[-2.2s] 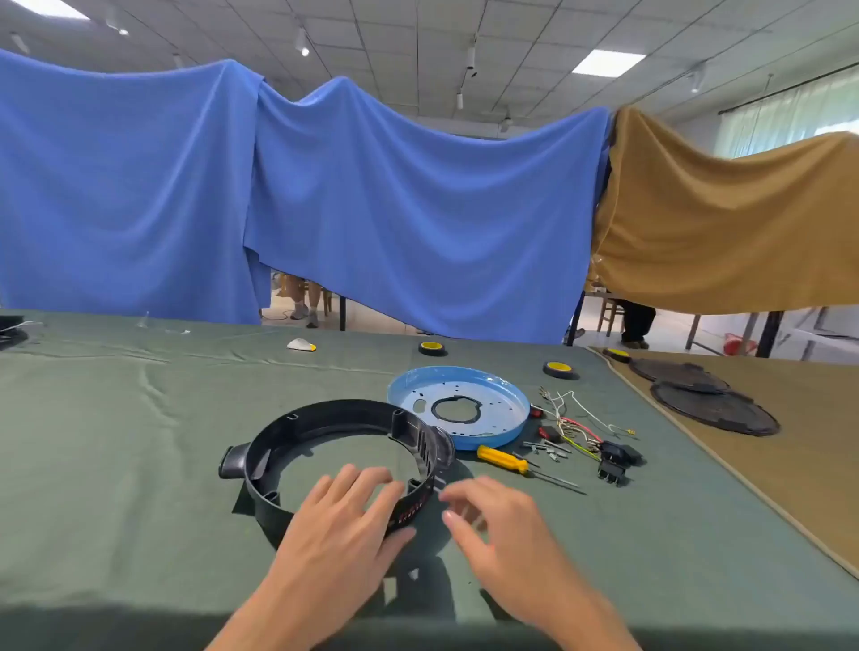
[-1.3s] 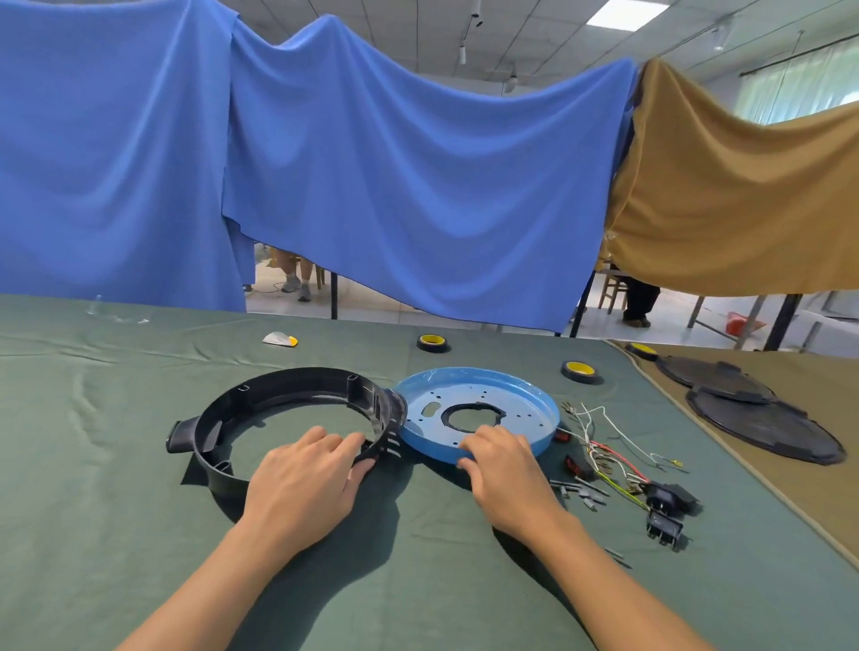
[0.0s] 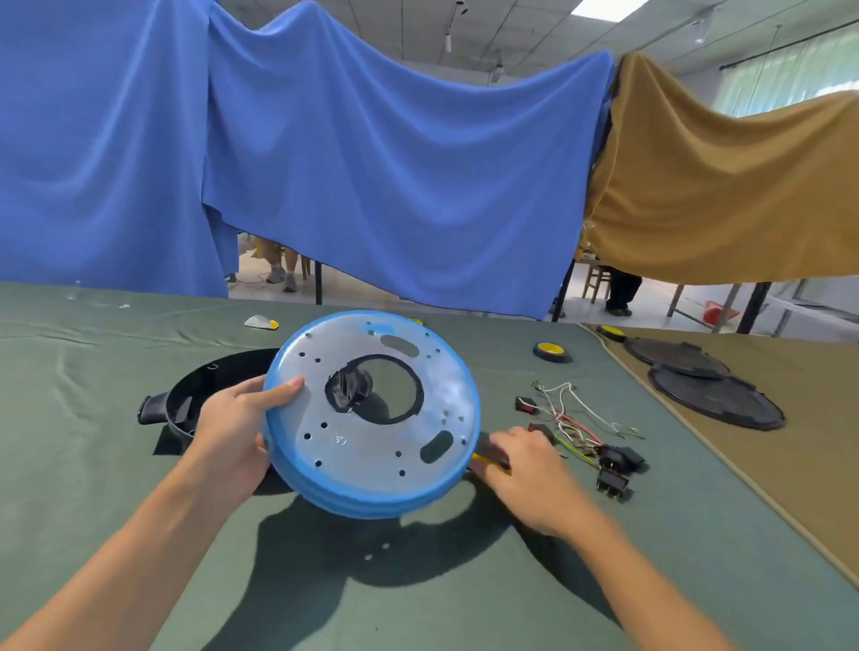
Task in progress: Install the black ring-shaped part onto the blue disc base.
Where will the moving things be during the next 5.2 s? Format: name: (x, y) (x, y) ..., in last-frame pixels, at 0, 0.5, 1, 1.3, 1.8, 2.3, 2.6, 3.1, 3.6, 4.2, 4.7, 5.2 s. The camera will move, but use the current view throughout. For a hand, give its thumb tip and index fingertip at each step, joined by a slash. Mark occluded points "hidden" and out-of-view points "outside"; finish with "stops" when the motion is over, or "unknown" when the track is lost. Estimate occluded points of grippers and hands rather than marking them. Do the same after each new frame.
black plastic ring housing: (228, 403) (228, 403) (228, 403) (264, 416) (252, 395) (370, 347) (441, 329) (468, 350) (416, 435) (390, 451) (383, 446) (382, 482)
blue disc base: (373, 412) (407, 472) (465, 523) (446, 524) (398, 492) (392, 505) stops
yellow-handled screwdriver: (486, 460) (529, 459) (560, 480) (583, 496) stops
left hand: (305, 384)/(306, 378) (337, 428)/(339, 423) (384, 464)/(370, 490) (340, 437)/(326, 412) (311, 398)/(299, 403) (413, 378)/(396, 388) (436, 325)/(433, 340) (395, 314)/(431, 332) (332, 343)/(343, 368) (318, 403)/(328, 418) (311, 398)/(324, 413) (302, 416)/(317, 424)
right hand: (477, 456)/(489, 456) (526, 457)/(527, 449) (514, 448)/(514, 438) (496, 455)/(492, 446) (459, 437)/(451, 432) (465, 413)/(458, 419) (490, 376)/(481, 377) (497, 386)/(502, 389) (498, 429)/(496, 389) (474, 465)/(471, 424) (469, 397)/(455, 395) (468, 429)/(458, 428)

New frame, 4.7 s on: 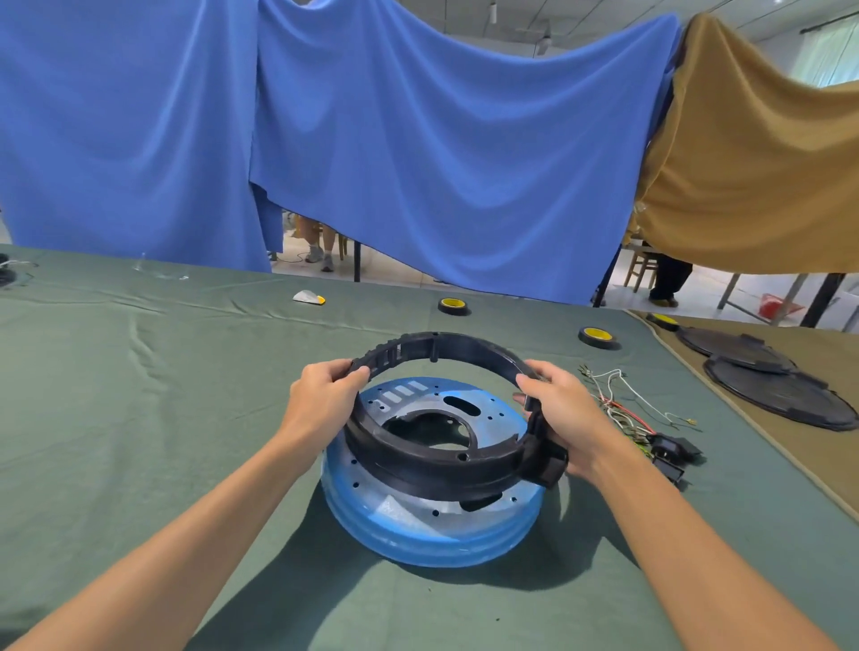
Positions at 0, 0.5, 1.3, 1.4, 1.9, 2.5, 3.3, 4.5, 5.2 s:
black plastic ring housing: (440, 416) (438, 443) (455, 436) (464, 439) (462, 434) (466, 433) (468, 438) (473, 429) (475, 436)
left hand: (364, 368)/(376, 383) (355, 385)/(371, 393) (374, 396)/(360, 392) (384, 402)/(364, 398) (392, 374)/(403, 391) (402, 357)/(403, 371) (408, 364)/(422, 386) (396, 358)/(393, 382) (362, 395)/(371, 412)
right hand: (519, 375)/(504, 373) (518, 407)/(508, 405) (529, 373)/(521, 381) (543, 365)/(545, 402) (548, 387)/(533, 389) (546, 370)/(538, 383) (560, 416)/(552, 398) (540, 371)/(534, 385) (552, 391)/(542, 405)

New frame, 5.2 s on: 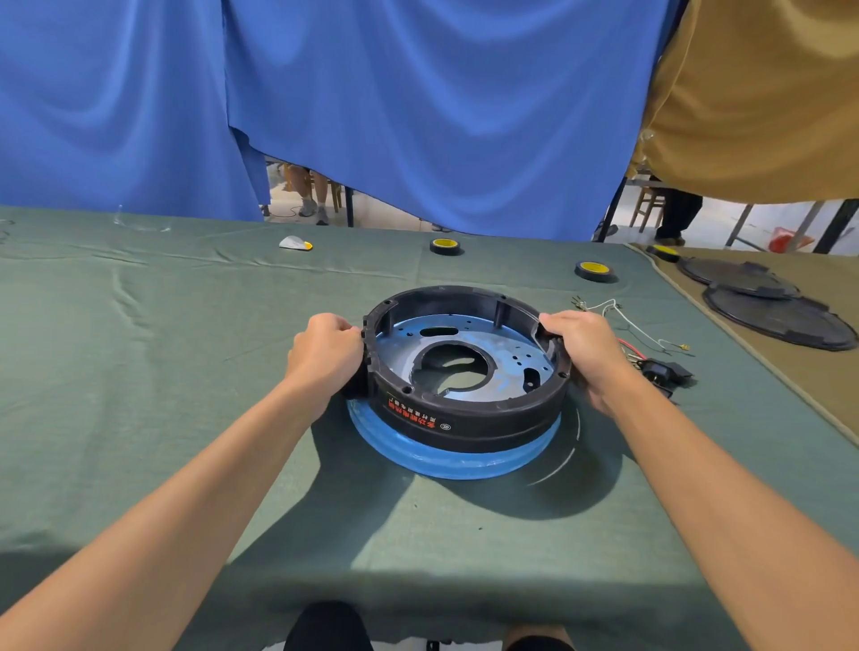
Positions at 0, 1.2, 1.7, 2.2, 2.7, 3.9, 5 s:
black plastic ring housing: (460, 366) (451, 369) (450, 367) (455, 371) (448, 392) (466, 386) (472, 393)
left hand: (347, 333)/(358, 349) (373, 308)/(365, 338) (373, 305)/(369, 342) (386, 297)/(395, 323) (401, 297)/(396, 321) (330, 279)/(382, 303) (338, 275)/(388, 303)
right hand: (540, 320)/(530, 335) (536, 316)/(529, 334) (535, 313)/(532, 333) (465, 301)/(466, 278) (497, 313)/(506, 318) (524, 302)/(511, 311) (475, 294)/(458, 292)

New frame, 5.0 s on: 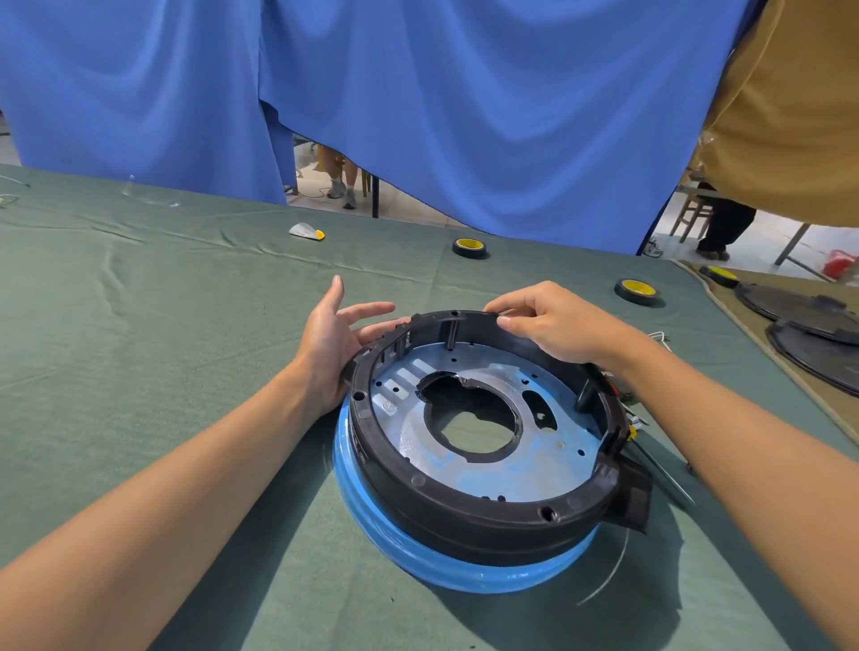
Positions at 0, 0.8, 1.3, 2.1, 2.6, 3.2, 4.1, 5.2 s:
black plastic ring housing: (483, 432) (490, 430) (480, 426) (480, 434) (444, 430) (443, 431) (441, 436) (450, 442)
left hand: (339, 279)/(396, 314) (366, 278)/(412, 321) (399, 291)/(421, 319) (423, 328)/(415, 353) (358, 348)/(317, 350) (351, 350)/(326, 352) (360, 343)/(334, 350) (375, 344)/(344, 349)
right hand: (498, 316)/(478, 310) (529, 320)/(512, 314) (531, 320)/(514, 316) (473, 320)/(476, 332) (484, 331)/(506, 342) (482, 332)/(504, 344) (477, 331)/(489, 346) (485, 338)/(498, 349)

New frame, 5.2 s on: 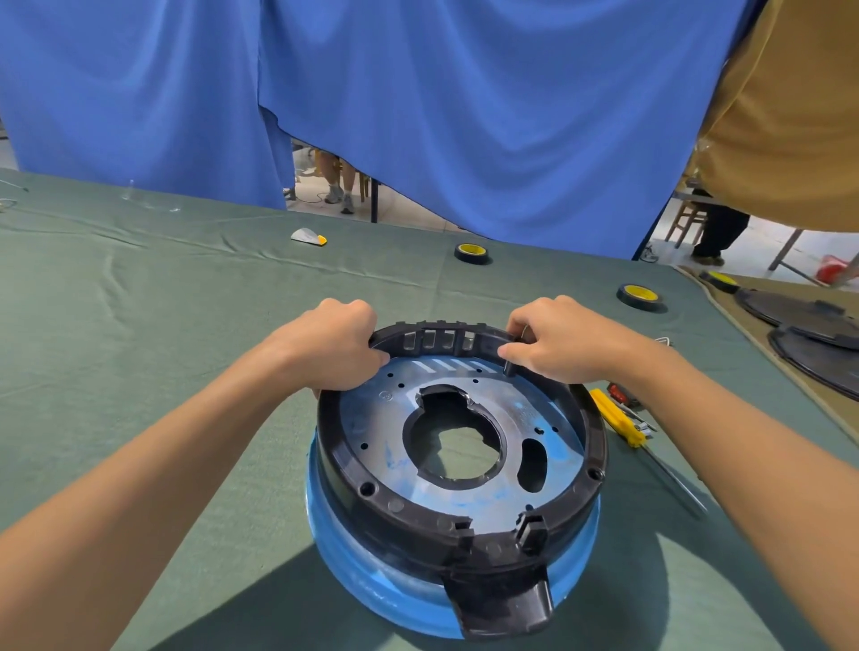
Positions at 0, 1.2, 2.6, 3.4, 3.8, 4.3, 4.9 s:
black plastic ring housing: (459, 450) (452, 451) (455, 478) (456, 462) (455, 470) (456, 475) (442, 471)
left hand: (382, 351)/(351, 356) (480, 340)/(478, 307) (464, 381)/(446, 362) (433, 371)/(410, 359) (436, 372)/(413, 357) (417, 369)/(408, 373) (432, 366)/(420, 365)
right hand: (493, 344)/(506, 355) (512, 341)/(518, 351) (569, 410)/(530, 397) (554, 382)/(540, 379) (552, 396)/(540, 383) (553, 399)/(541, 399) (623, 359)/(614, 386)

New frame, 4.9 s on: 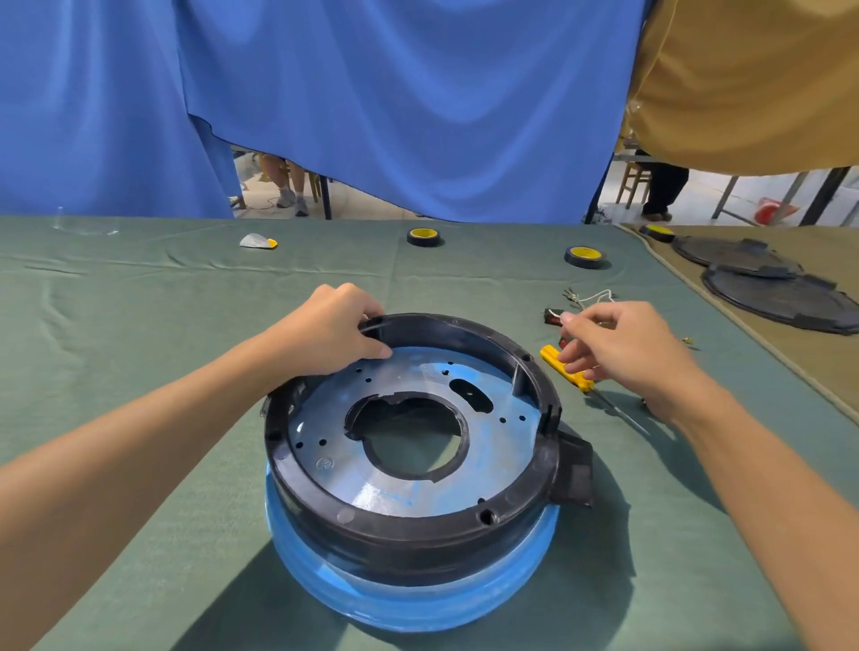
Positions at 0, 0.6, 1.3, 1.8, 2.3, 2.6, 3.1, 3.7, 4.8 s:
black plastic ring housing: (413, 443) (377, 443) (384, 443) (392, 446) (420, 449) (429, 450) (431, 453) (426, 447) (410, 453)
yellow-handled screwdriver: (581, 381) (583, 369) (565, 394) (565, 394) hidden hidden hidden hidden hidden
small metal screw: hidden hidden hidden (584, 377) (460, 337) (373, 309) (366, 321) hidden hidden
left hand: (390, 347)/(378, 348) (388, 349)/(381, 346) (387, 349)/(375, 351) (389, 348)/(374, 345) (392, 348)/(386, 312) (393, 350)/(381, 303) (393, 347)/(382, 308) (393, 304)/(374, 344) (393, 317)/(375, 364)
right hand: (563, 313)/(559, 339) (564, 370)/(556, 353) (595, 368)/(582, 362) (587, 379)/(584, 383) (402, 277)/(402, 279) (374, 308)/(370, 310) (370, 316)/(366, 316) (422, 319)/(432, 301) (506, 306)/(509, 336)

